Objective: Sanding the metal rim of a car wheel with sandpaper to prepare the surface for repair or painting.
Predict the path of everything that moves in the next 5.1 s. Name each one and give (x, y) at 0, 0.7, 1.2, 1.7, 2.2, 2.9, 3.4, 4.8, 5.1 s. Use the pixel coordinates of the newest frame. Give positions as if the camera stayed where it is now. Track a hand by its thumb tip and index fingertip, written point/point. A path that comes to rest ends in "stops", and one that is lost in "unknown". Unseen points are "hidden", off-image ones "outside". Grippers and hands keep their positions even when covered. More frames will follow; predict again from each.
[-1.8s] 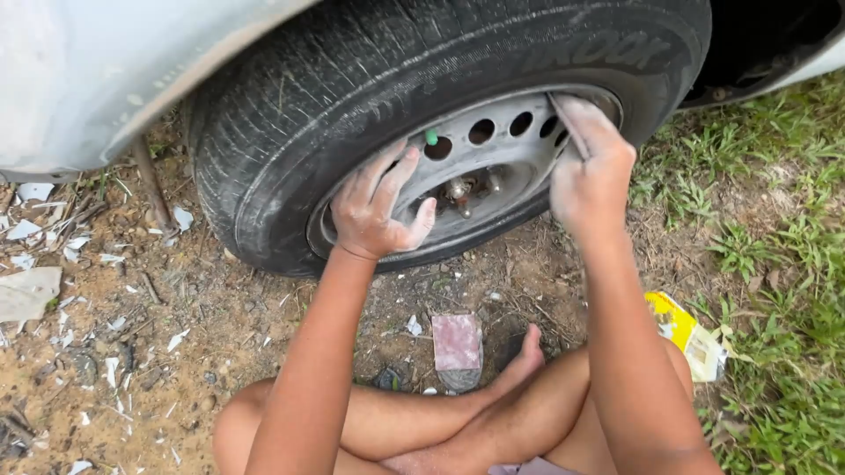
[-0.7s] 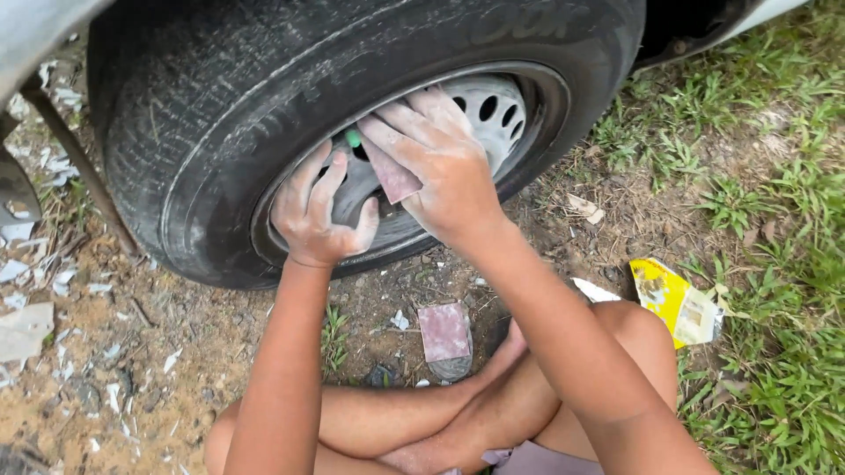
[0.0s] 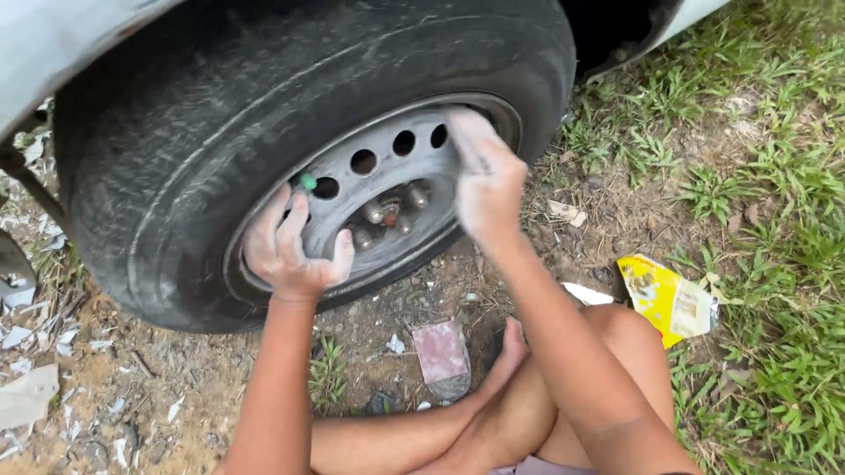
folded pink sandpaper: (466, 145) (486, 157) (469, 135) (473, 162) (480, 161) (493, 150) (499, 159) (508, 163) (502, 172)
left hand: (347, 236)/(306, 198) (367, 255)/(338, 224) (427, 165)/(436, 132) (433, 162)/(450, 115) (448, 178)/(452, 112) (452, 172)/(453, 106) (459, 166)/(458, 107) (461, 179)/(477, 114) (466, 169)/(482, 108)
right hand: (463, 151)/(443, 121) (481, 157)/(480, 126) (453, 164)/(450, 132) (472, 168)/(482, 131) (486, 161)/(482, 133) (489, 146)/(472, 118) (490, 152)/(481, 126) (508, 163)/(495, 130) (498, 181)/(491, 142)

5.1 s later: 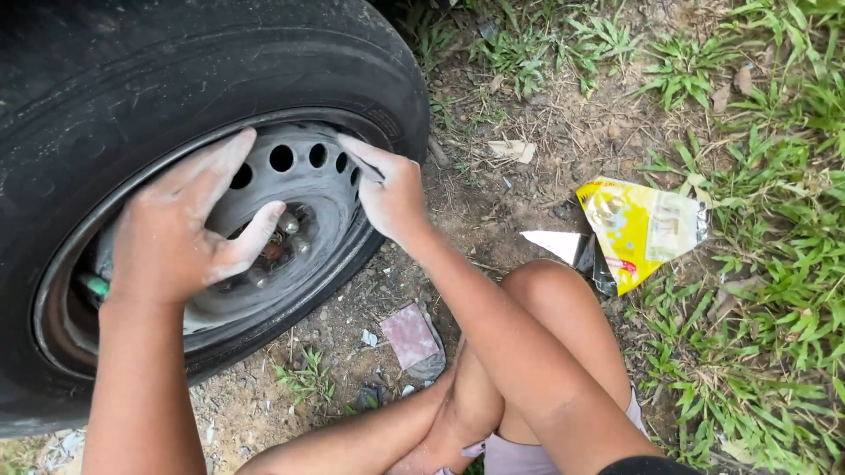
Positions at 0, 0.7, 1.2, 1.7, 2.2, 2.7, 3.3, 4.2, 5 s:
folded pink sandpaper: (366, 166) (381, 167) (388, 173) (362, 192) (355, 185) (344, 178) (359, 176) (355, 166) (371, 166)
left hand: (271, 209)/(249, 138) (275, 203)/(252, 144) (274, 194)/(256, 140) (277, 199)/(257, 148) (270, 200)/(254, 143) (273, 199)/(257, 146) (276, 201)/(257, 148) (273, 195)/(255, 150) (271, 205)/(255, 164)
right hand: (366, 177)/(336, 139) (366, 158)/(353, 146) (374, 165)/(358, 147) (361, 194)/(355, 156) (357, 210)/(362, 157) (358, 199)/(336, 140) (372, 176)/(347, 144) (370, 176)/(343, 139) (387, 175)/(365, 152)

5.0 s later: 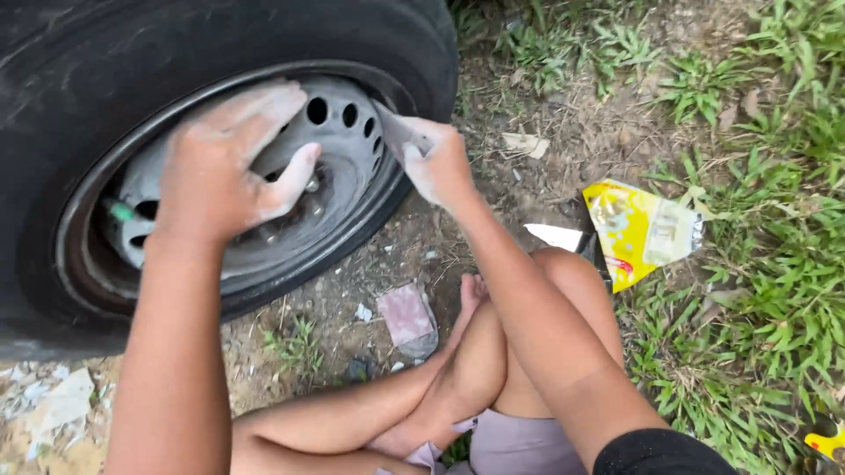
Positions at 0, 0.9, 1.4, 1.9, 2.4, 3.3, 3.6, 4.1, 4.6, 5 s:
folded pink sandpaper: (396, 135) (388, 143) (375, 197) (378, 187) (384, 173) (369, 172) (382, 148) (394, 172) (416, 158) (389, 204)
left hand: (311, 148)/(303, 103) (291, 288)/(275, 272) (297, 284)/(284, 266) (293, 287)/(278, 269) (303, 287)/(289, 268) stops
right hand: (412, 145)/(392, 120) (395, 129)/(390, 134) (373, 166)/(373, 177) (369, 165)/(373, 163) (381, 149)/(377, 133) (348, 167)/(370, 127) (370, 166)/(376, 109) (386, 176)/(385, 144) (401, 170)/(433, 146) (379, 206)/(390, 185)

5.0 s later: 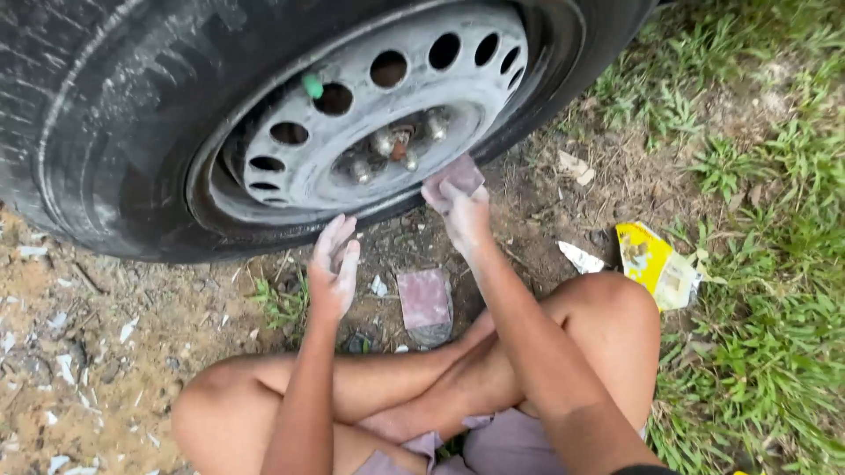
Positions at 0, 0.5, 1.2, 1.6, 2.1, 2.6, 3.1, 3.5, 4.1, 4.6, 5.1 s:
folded pink sandpaper: (452, 182) (431, 193) (449, 188) (472, 169) (483, 158) (493, 153) (446, 187) (455, 178) (437, 192) (424, 200) (431, 197)
right hand: (443, 181)/(458, 163) (420, 190)/(438, 171) (433, 181)/(449, 170) (457, 170)/(478, 155) (467, 163)/(482, 143) (476, 157)/(490, 140) (431, 193)/(447, 170) (439, 182)/(460, 159) (419, 197)/(438, 172) (406, 209)/(418, 188) (413, 203)/(430, 182)

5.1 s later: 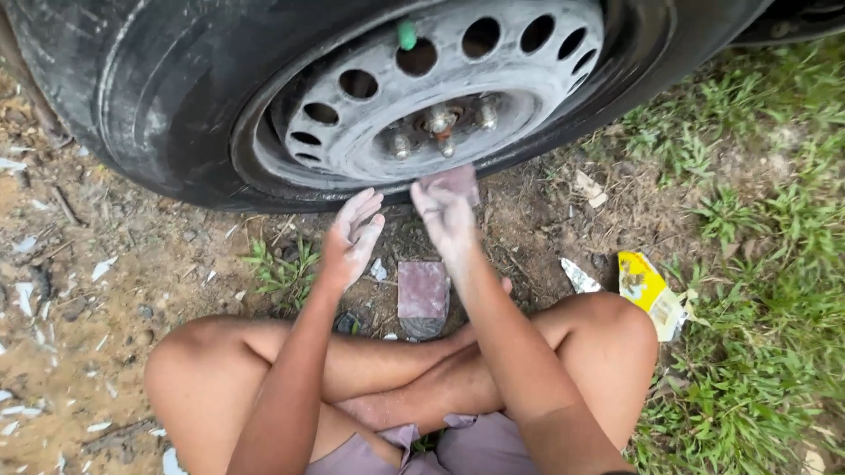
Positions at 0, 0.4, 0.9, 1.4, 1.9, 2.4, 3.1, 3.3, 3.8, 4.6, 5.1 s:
folded pink sandpaper: (450, 189) (443, 191) (460, 186) (408, 201) (447, 189) (371, 211) (343, 203) (313, 196) (348, 97) (367, 219) (334, 217)
left hand: (380, 219)/(372, 193) (427, 179)/(429, 177) (454, 173)/(444, 171) (397, 189)/(393, 188) (443, 173)/(431, 164) (359, 186)/(359, 183) (327, 187)/(333, 189) (311, 177)/(313, 185) (358, 158)/(358, 158) (370, 242)/(331, 203) (355, 253)/(333, 195)
right hand: (431, 191)/(452, 173) (457, 163)/(452, 160) (503, 155)/(488, 155) (506, 145)/(486, 151) (488, 163)/(482, 158) (476, 165)/(475, 162) (466, 172)/(461, 172) (458, 172)/(451, 171) (454, 170)/(450, 170) (413, 207)/(415, 195) (314, 257)/(329, 235)

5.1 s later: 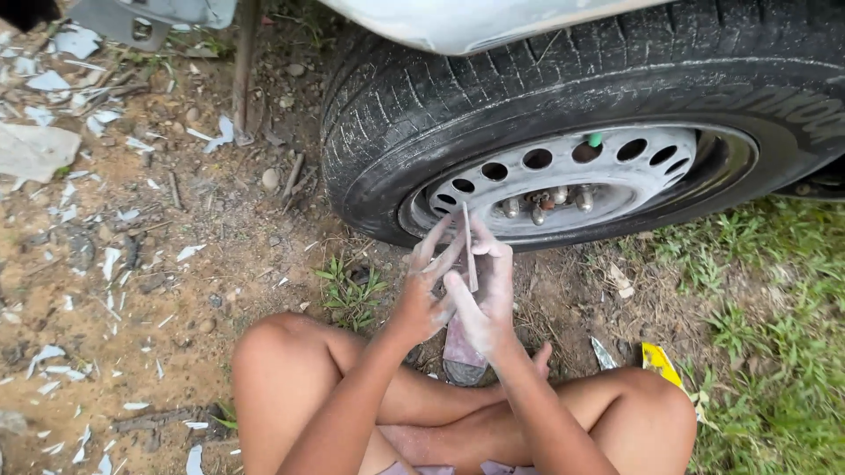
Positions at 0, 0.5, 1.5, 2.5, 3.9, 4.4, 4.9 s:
folded pink sandpaper: (469, 247) (502, 195) (509, 196) (530, 179) (479, 202) (527, 189) (469, 209)
left hand: (464, 281)/(470, 229) (448, 262)/(455, 237) (430, 260)/(436, 242) (432, 261)/(446, 236) (429, 270)/(444, 247) (438, 273)/(449, 250) (432, 270)/(444, 249)
right hand: (450, 274)/(472, 258) (533, 212)/(481, 180) (503, 177)/(495, 174) (504, 191)/(496, 167) (508, 198)/(509, 157) (545, 187)/(552, 143) (496, 199)/(481, 165)

